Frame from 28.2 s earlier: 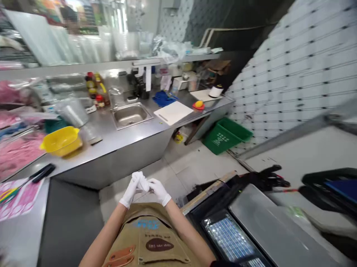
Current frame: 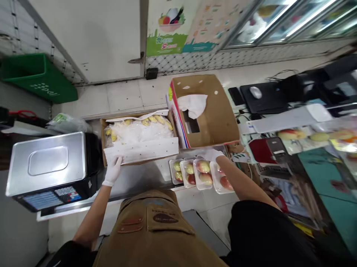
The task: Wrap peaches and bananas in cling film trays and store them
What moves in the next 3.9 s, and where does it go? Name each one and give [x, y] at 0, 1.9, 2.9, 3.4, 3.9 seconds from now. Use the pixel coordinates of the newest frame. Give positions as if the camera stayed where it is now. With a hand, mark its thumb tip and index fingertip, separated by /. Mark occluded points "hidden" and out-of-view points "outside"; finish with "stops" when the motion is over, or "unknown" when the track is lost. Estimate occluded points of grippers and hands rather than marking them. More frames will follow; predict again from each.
clear plastic banana box liner: [139, 133] [130, 142] [130, 152] [141, 150] [137, 146]
left hand: [121, 156]/[122, 158] [129, 159]/[129, 162] [140, 145]/[139, 144] [142, 153]/[140, 148] [137, 151]/[138, 151]
right hand: [199, 154]/[200, 154] [140, 141]/[142, 151] [144, 160]/[146, 170] unknown

